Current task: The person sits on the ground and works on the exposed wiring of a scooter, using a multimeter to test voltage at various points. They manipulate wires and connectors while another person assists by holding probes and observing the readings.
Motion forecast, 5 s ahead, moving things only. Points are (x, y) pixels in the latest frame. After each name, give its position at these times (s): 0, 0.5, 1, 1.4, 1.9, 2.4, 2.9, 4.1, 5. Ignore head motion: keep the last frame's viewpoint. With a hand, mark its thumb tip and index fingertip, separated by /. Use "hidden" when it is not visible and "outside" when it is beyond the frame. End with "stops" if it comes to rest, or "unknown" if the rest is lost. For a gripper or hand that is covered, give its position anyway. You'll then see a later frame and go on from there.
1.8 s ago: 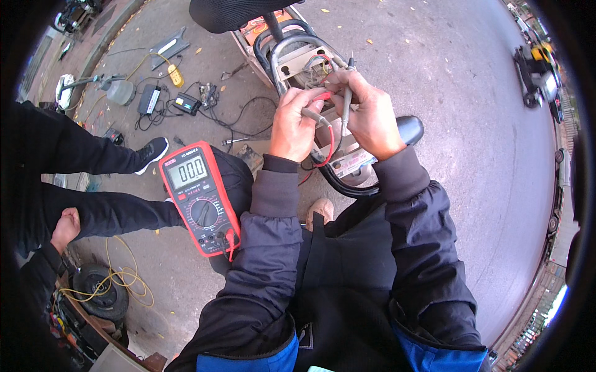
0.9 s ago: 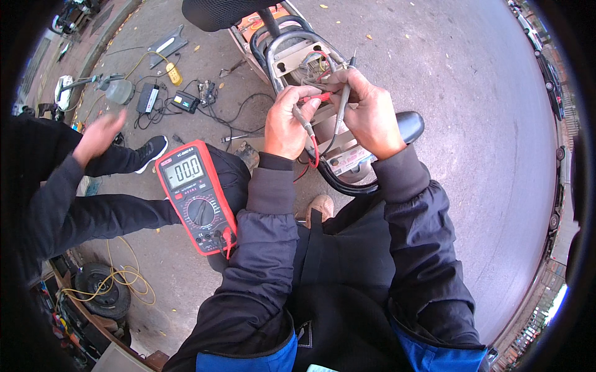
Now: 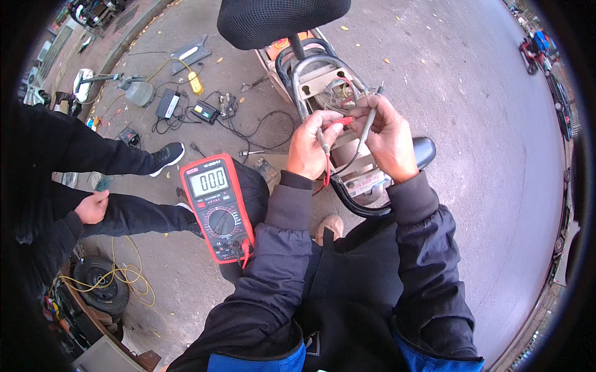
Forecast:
red test probe: (322, 141) (322, 142) (319, 142) (319, 143) (326, 143) (321, 142) (322, 140) (322, 126) (317, 136)
left hand: (340, 127)/(341, 119) (339, 127)/(340, 118) (338, 126)/(338, 118) (339, 126)/(339, 118) (342, 129)/(342, 120) (341, 126)/(341, 120) (342, 128)/(343, 124) (341, 124)/(339, 126) (344, 115)/(350, 117)

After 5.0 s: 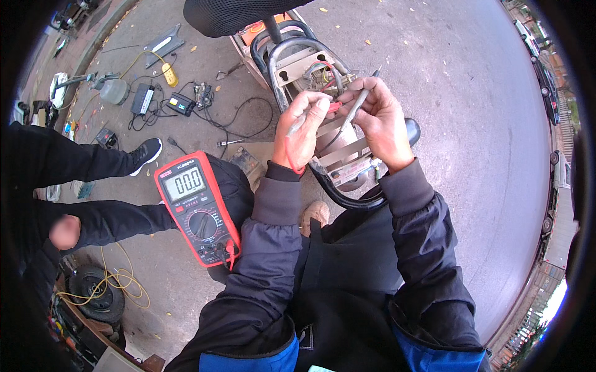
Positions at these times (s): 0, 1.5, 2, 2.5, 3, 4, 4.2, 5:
red test probe: (297, 125) (309, 120) (257, 162) (269, 158) (275, 156) (319, 261) (252, 230) (233, 97)
black test probe: (359, 101) (362, 107) (387, 126) (347, 152) (331, 95) (395, 145) (363, 170) (213, 88)
left hand: (326, 101)/(332, 103) (333, 110)/(338, 115) (252, 133)/(269, 124) (260, 134)/(284, 126) (265, 133)/(279, 129) (321, 225)/(312, 159) (242, 190)/(231, 117) (224, 87)/(233, 94)
right hand: (347, 111)/(348, 89) (349, 113)/(350, 98) (373, 114)/(382, 109) (324, 148)/(329, 136) (304, 90)/(314, 86) (404, 145)/(383, 119) (364, 176)/(339, 140) (230, 113)/(228, 122)

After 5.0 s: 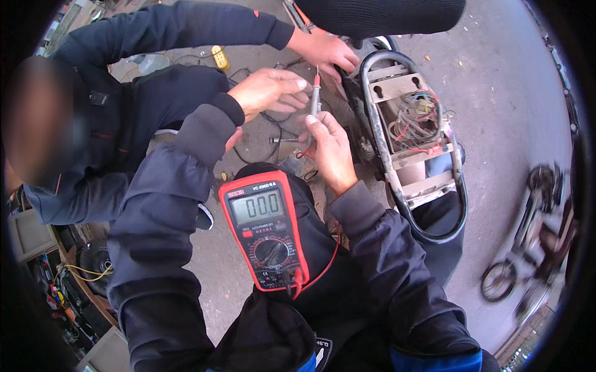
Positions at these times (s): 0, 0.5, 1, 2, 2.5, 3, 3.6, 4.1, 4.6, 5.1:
red test probe: (315, 100) (342, 121) (345, 132) (344, 124) (346, 124) (345, 125) (340, 119) (334, 118) (328, 114) (329, 113)
black test probe: (291, 86) (311, 97) (339, 84) (348, 81) hidden hidden hidden hidden hidden hidden
left hand: (307, 87)/(311, 96) (321, 97)/(324, 101) (338, 91)/(347, 84) (342, 87)/(350, 83) (346, 89)/(352, 85) (345, 86)/(352, 83) (345, 87)/(350, 85) (343, 89)/(344, 88) (338, 85)/(341, 88) (339, 87)/(341, 89)
right hand: (310, 118)/(305, 127) (332, 136)/(325, 138) (339, 136)/(342, 127) (342, 119)/(342, 122) (345, 118)/(344, 121) (344, 115)/(343, 117) (343, 106)/(340, 109) (337, 107)/(333, 107) (333, 103)/(327, 105) (333, 103)/(326, 106)

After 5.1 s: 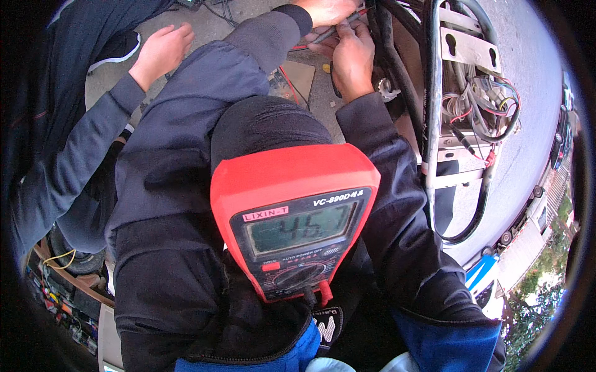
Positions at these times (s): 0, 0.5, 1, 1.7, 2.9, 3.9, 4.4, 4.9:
red digital multimeter: (294, 228) (294, 228) (294, 228) (294, 228) (294, 228) outside (529, 250) hidden
red test probe: (333, 29) (334, 28) (333, 29) (333, 27) (325, 237) (478, 330) (547, 237) hidden
black test probe: hidden hidden hidden hidden (181, 185) (470, 312) (536, 218) (548, 111)
left hand: outside/(357, 2) outside/(355, 2) outside/(359, 0) (359, 1)/(364, 2) (66, 181)/(75, 112) (477, 319)/(467, 295) (540, 220)/(534, 208) (553, 101)/(536, 83)
right hand: (343, 17)/(330, 20) (343, 16)/(330, 20) (343, 17)/(330, 19) (340, 18)/(333, 18) (339, 259)/(333, 223) outside/(463, 333) (547, 258)/(539, 232) unknown

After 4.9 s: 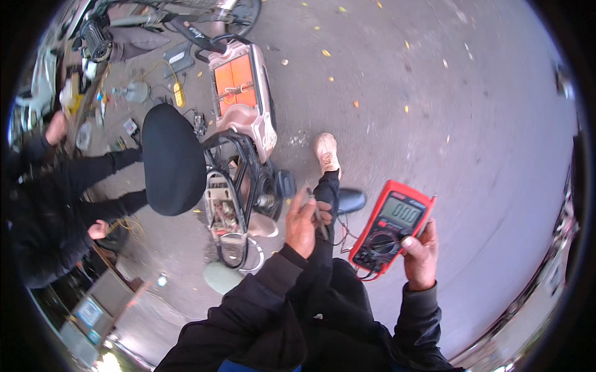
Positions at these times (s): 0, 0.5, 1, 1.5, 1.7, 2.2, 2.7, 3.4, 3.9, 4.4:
red digital multimeter: (391, 228) (296, 67) (266, 76) (253, 85) stops
red test probe: (427, 214) (308, 43) (262, 57) (244, 68) (239, 66) (234, 9) (214, 63) (219, 79) stops
black test probe: (315, 209) (262, 125) (246, 111) (200, 107) (200, 116) (217, 116) stops
left hand: (311, 201)/(309, 188) (260, 121)/(252, 114) (248, 110)/(233, 111) (204, 106)/(199, 106) (203, 109)/(200, 112) (216, 108)/(218, 106) (221, 107)/(219, 107) stops
right hand: (403, 238)/(412, 210) (301, 55)/(305, 54) (261, 68)/(265, 66) (247, 79)/(248, 76) (240, 73)/(241, 70) (258, 11)/(248, 16) (212, 65)/(212, 70) (216, 81)/(218, 83) stops

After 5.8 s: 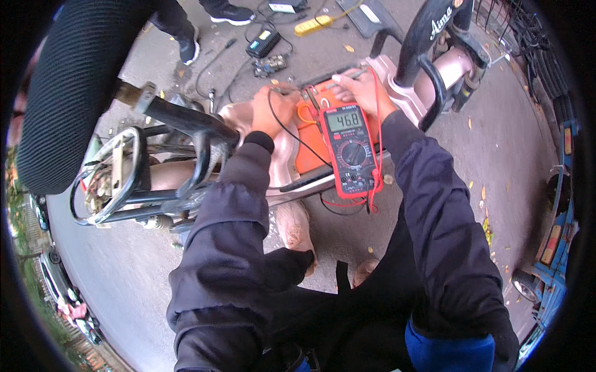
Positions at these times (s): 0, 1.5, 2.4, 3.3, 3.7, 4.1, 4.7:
red digital multimeter: (350, 150) (392, 222) hidden hidden hidden hidden (19, 133)
red test probe: (345, 81) (434, 246) hidden hidden (27, 251) hidden hidden
black test probe: (284, 90) (317, 180) hidden hidden hidden hidden hidden
left hand: (294, 100)/(292, 99) (317, 193)/(327, 193) unknown
right hand: (336, 76)/(335, 83) (404, 259)/(423, 238) unknown

